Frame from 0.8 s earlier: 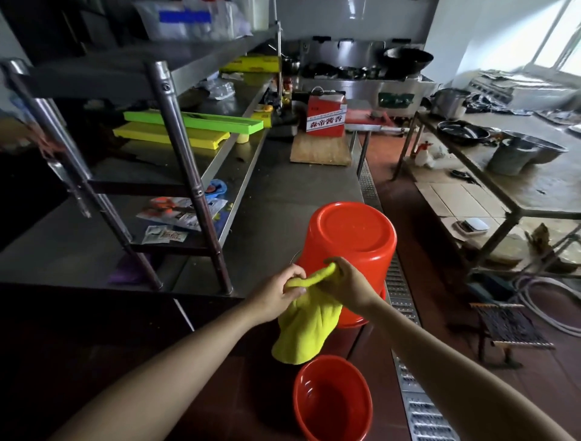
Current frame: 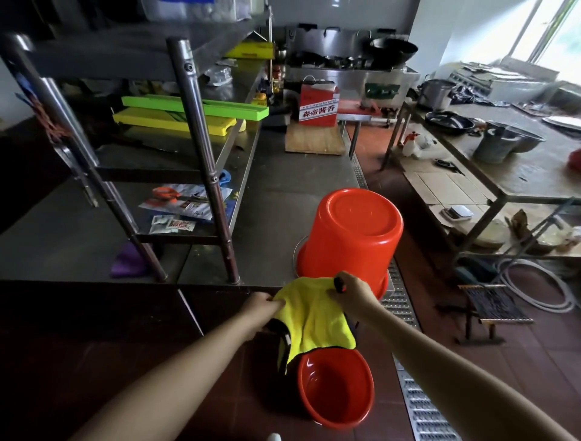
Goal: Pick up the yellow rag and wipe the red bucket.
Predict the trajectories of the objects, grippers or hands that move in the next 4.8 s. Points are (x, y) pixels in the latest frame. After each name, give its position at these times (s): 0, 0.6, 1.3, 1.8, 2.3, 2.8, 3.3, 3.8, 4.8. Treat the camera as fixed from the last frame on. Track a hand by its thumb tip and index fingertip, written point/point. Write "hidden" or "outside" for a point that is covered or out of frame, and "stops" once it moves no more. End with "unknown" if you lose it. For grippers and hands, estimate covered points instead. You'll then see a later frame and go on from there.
yellow rag with black trim: (313, 318) (299, 320) (285, 308) (269, 264) (271, 276) (266, 266) stops
large red bucket with wire handle: (351, 244) (351, 244) (351, 244) (351, 244) (351, 244) (349, 248) (361, 245) (372, 243) (367, 281)
left hand: (285, 302)/(281, 309) (286, 314)/(302, 302) (271, 291)/(274, 281) (248, 264)/(258, 257) (264, 245)/(272, 237) (347, 219)/(324, 200) (365, 246)/(333, 210) (372, 276)/(351, 232) (367, 290)/(350, 267)
right hand: (330, 292)/(335, 288) (309, 311)/(306, 296) (310, 283)/(296, 282) (291, 270)/(279, 259) (292, 239)/(284, 234) (368, 224)/(379, 194) (389, 242)/(415, 212) (415, 259)/(433, 237) (379, 294)/(400, 258)

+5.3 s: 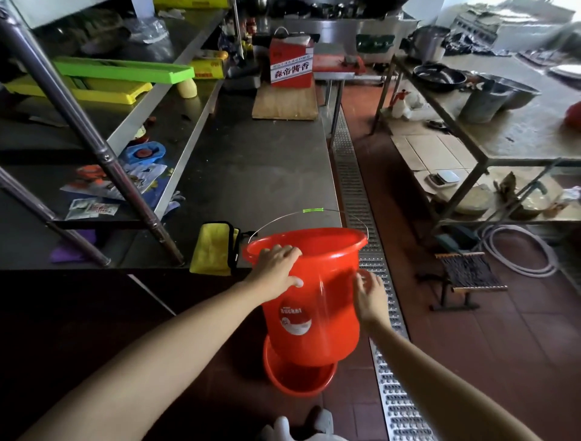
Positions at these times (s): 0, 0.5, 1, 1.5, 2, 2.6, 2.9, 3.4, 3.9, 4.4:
large red bucket with wire handle: (310, 293) (283, 334) (273, 386) (244, 404) (210, 344) (205, 363) (210, 358) (220, 348) (222, 350) (223, 355)
left hand: (302, 284)/(298, 257) (242, 379)/(249, 360) outside/(240, 432) outside (149, 374)/(153, 345) (168, 340)/(174, 335) (181, 351)/(188, 347) (196, 340)/(203, 337) (196, 341)/(204, 338) (197, 352)/(203, 350)
right hand: (354, 274)/(356, 272) (332, 312)/(338, 325) (333, 322)/(335, 329) (250, 341)/(249, 341) (200, 343)/(196, 346) (209, 338)/(208, 341) (221, 353)/(220, 352) (231, 339)/(229, 337) (232, 338)/(231, 337) (238, 351)/(230, 347)

